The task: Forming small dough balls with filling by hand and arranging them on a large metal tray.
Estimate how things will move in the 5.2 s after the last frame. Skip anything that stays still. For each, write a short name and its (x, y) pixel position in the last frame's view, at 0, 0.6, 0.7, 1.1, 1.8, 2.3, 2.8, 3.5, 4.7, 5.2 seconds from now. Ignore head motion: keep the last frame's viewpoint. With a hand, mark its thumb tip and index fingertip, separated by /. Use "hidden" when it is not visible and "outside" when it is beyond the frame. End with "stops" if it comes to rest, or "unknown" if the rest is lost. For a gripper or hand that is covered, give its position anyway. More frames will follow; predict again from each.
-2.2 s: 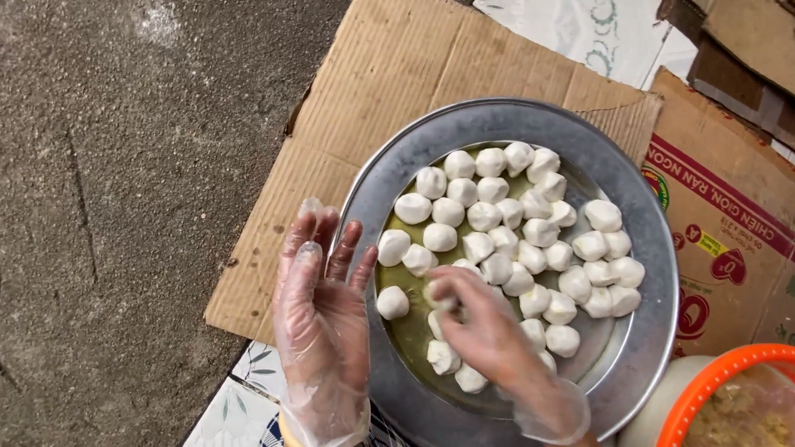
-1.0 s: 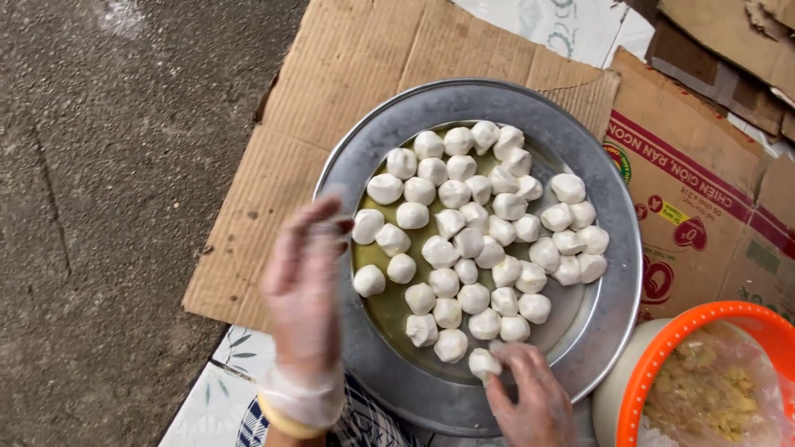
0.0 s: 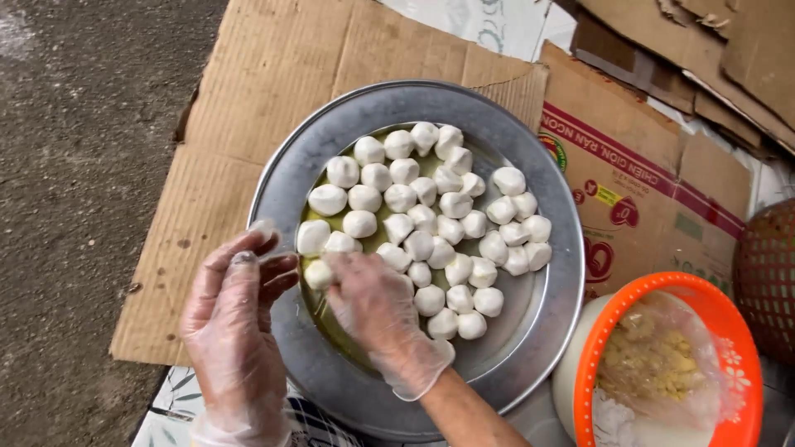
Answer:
white dough ball: (357, 284) (357, 284) (358, 285) (363, 291) (374, 302) (370, 286) stops
white dough ball: (482, 272) (482, 272) (482, 272) (482, 272) (482, 272) (482, 272) (482, 272) (482, 272) (463, 298) (454, 290)
white dough ball: (488, 302) (488, 302) (488, 302) (488, 302) (488, 302) (488, 302) (496, 310) (474, 346) stops
left hand: (253, 265)/(257, 238) (314, 302)/(316, 283) (313, 303)/(317, 279) (332, 323)/(343, 278) (336, 315)/(341, 294) (339, 322)/(343, 295) (338, 320)/(343, 293) (338, 316)/(342, 296) stops
right hand: (331, 284)/(329, 261) (357, 326)/(361, 286) (346, 309)/(351, 282) (364, 316)/(357, 279) (380, 319)/(375, 287) (538, 271)/(550, 249) (491, 305)/(513, 273) (465, 364)/(486, 318) (461, 314)/(452, 283) (457, 320)/(449, 277)

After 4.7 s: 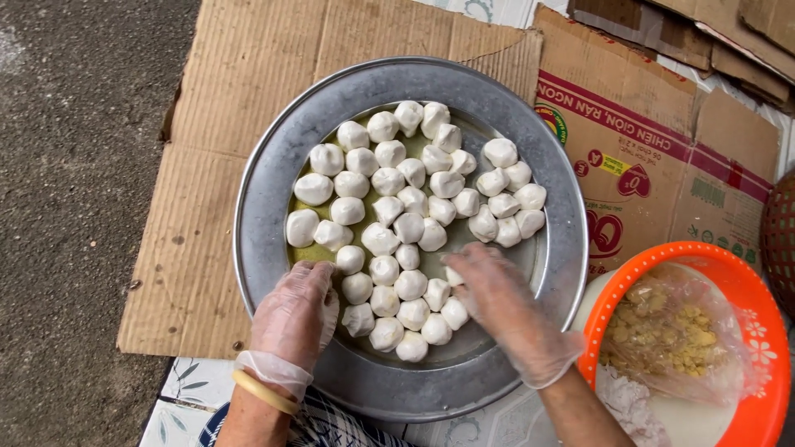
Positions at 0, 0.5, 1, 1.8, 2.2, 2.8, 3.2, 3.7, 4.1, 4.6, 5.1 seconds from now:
white dough ball: (456, 273) (446, 266) (480, 254) (489, 279) (474, 296) (449, 323) (431, 341) (465, 320) (476, 305) (466, 309) (411, 298)
white dough ball: hidden hidden (480, 282) (441, 262) stops
left hand: (328, 296)/(332, 272) (328, 292)/(332, 273) (332, 296)/(337, 271) (338, 293)/(339, 265) (435, 320)/(416, 244) (440, 322)/(417, 264) (351, 273)/(356, 238) (304, 277)/(302, 269) (315, 285)/(317, 268) (307, 293)/(319, 270) (270, 279)/(266, 241)
right hand: (452, 289)/(443, 258) (448, 294)/(439, 252) (479, 269)/(482, 242) (507, 245)/(491, 258) (447, 315)/(429, 278) (434, 317)/(400, 285) (440, 331)/(432, 309) (491, 306)/(460, 287) (490, 301)/(477, 287) (460, 317)/(454, 289) (298, 298)/(294, 284)

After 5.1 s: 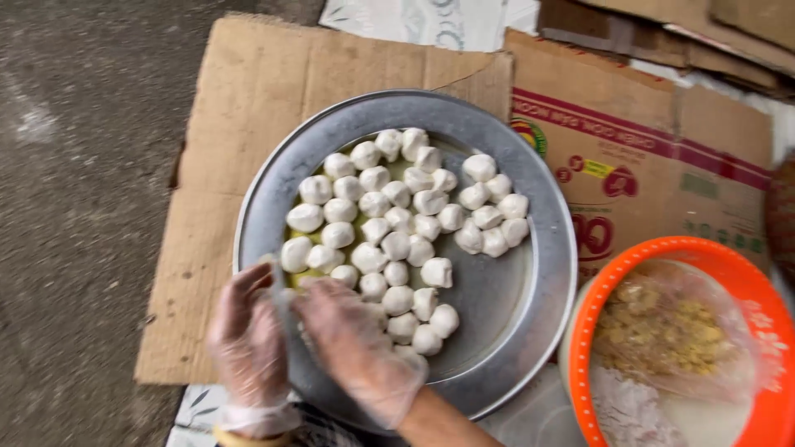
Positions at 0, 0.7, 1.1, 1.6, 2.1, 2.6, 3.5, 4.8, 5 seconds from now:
white dough ball: hidden hidden hidden (493, 324) (495, 310) (497, 296) stops
white dough ball: (412, 313) (313, 300) (333, 292) (507, 291) (507, 272) (507, 272) (507, 272) hidden hidden
left hand: (274, 302)/(268, 267) (293, 312)/(292, 277) (318, 311)/(311, 293) (483, 354)/(490, 314) (422, 313)/(428, 289) (431, 323)/(437, 309) (413, 311)/(429, 284) (373, 272)/(377, 263) (378, 270)/(384, 270)
right hand: (301, 318)/(297, 306) (337, 308)/(311, 279) (333, 303)/(326, 279) (508, 304)/(497, 276) (454, 329)/(450, 290) (456, 331)/(455, 292) (425, 327)/(424, 301) (489, 318)/(490, 275) (444, 291)/(438, 253)

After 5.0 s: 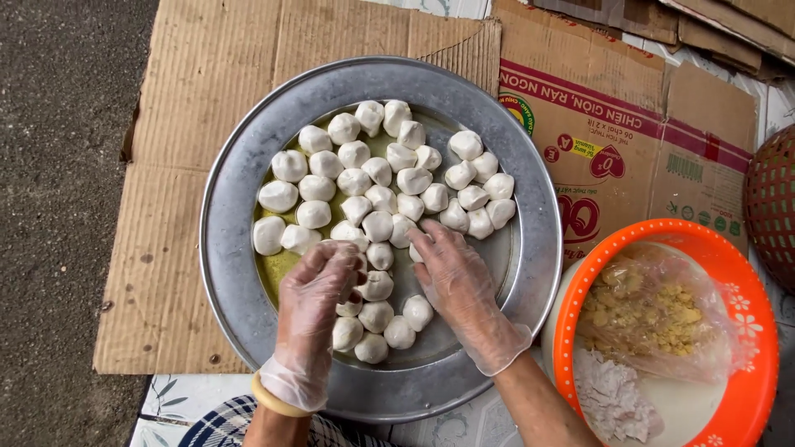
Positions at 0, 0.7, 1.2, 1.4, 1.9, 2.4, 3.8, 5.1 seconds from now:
white dough ball: (469, 277) (459, 264) (452, 254) stops
white dough ball: (333, 276) (293, 279) (262, 291) (250, 295) (220, 306) (215, 292) (266, 278) (228, 287)
white dough ball: (417, 312) (440, 269) (408, 264) stops
white dough ball: (399, 332) (399, 332) (399, 332) (399, 332) (399, 332) (399, 332) (363, 263) hidden
left hand: (349, 250)/(356, 250) (287, 251)/(295, 240) (251, 290)/(252, 271) (262, 286)/(262, 264) (191, 283)/(193, 266) (182, 279)/(180, 260) (244, 263)/(253, 239) (203, 281)/(196, 257)
right hand: (419, 269)/(413, 231) (424, 304)/(420, 268) (367, 354)/(373, 322) (361, 355)/(366, 331) (375, 371)/(375, 352) (288, 281)/(270, 249) (361, 274)/(346, 242) (328, 320)/(311, 299)

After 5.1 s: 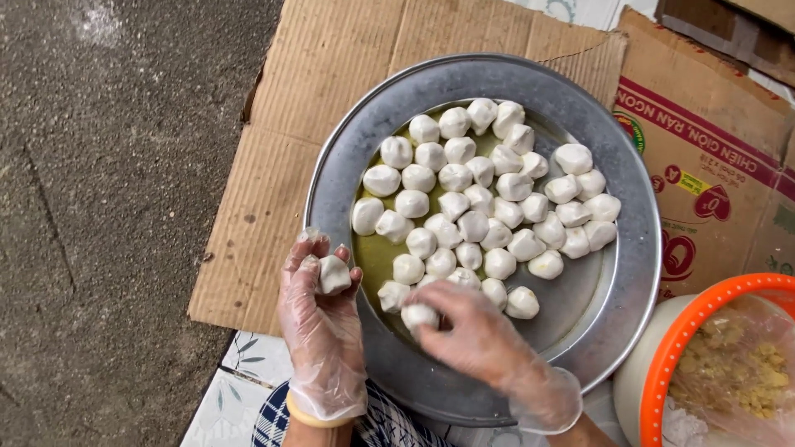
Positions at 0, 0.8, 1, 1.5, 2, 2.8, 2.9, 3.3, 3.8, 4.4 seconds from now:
white dough ball: (332, 274) (363, 275) (388, 305) hidden hidden hidden hidden hidden hidden hidden
white dough ball: (420, 318) (403, 307) hidden hidden hidden hidden hidden hidden hidden hidden
white dough ball: (522, 303) (522, 303) (522, 303) (522, 303) (522, 303) (522, 303) (522, 303) (522, 303) (501, 321) (511, 339)
white dough ball: hidden hidden (489, 347) (488, 355) (479, 352) (534, 346) hidden hidden hidden hidden
white dough ball: hidden hidden hidden hidden hidden (483, 337) (483, 337) (501, 339) (505, 349) (510, 364)
left hand: (313, 265)/(305, 240) (350, 267)/(348, 236) (386, 291)/(388, 261) (423, 331)/(445, 298) (434, 319)/(443, 293) (454, 391)/(472, 370) (451, 380)/(467, 357) (453, 357)/(466, 322) (465, 332)/(469, 315) (440, 321)/(453, 313)
right hand: (418, 324)/(404, 300) (412, 307)/(407, 289) (483, 374)/(477, 353) (506, 374)/(514, 350) (484, 372)/(498, 342) (514, 349)/(515, 328) (482, 359)/(494, 322) (490, 345)/(501, 322) (509, 325)/(490, 300) (531, 337)/(500, 315)

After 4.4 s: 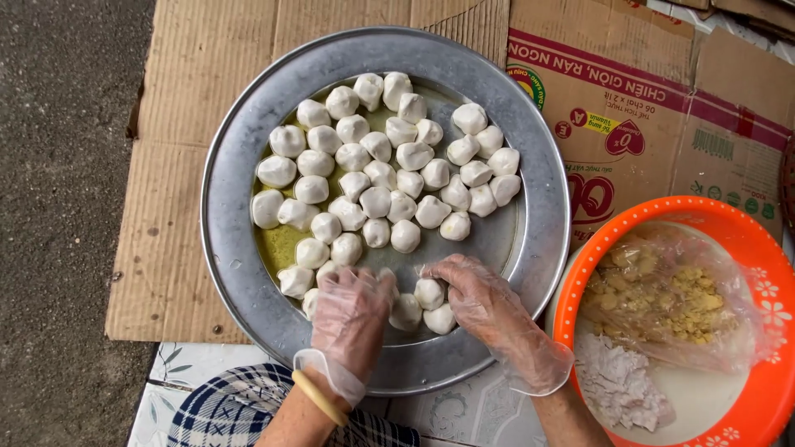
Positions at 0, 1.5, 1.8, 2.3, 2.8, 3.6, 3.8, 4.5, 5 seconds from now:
left hand: (369, 290)/(380, 280) (306, 274)/(330, 242) (333, 295)/(348, 275) (355, 310)/(381, 267) (358, 287)/(389, 265) (370, 277)/(399, 262) (366, 280)/(399, 263) (380, 285)/(401, 264) (342, 271)/(360, 249)
right hand: (456, 289)/(424, 273) (397, 289)/(354, 268) (404, 302)/(367, 283) (443, 268)/(430, 246) (470, 251)/(453, 239) (437, 279)/(424, 256) (424, 288)/(411, 257) (414, 304)/(408, 272) (395, 322)/(388, 274)

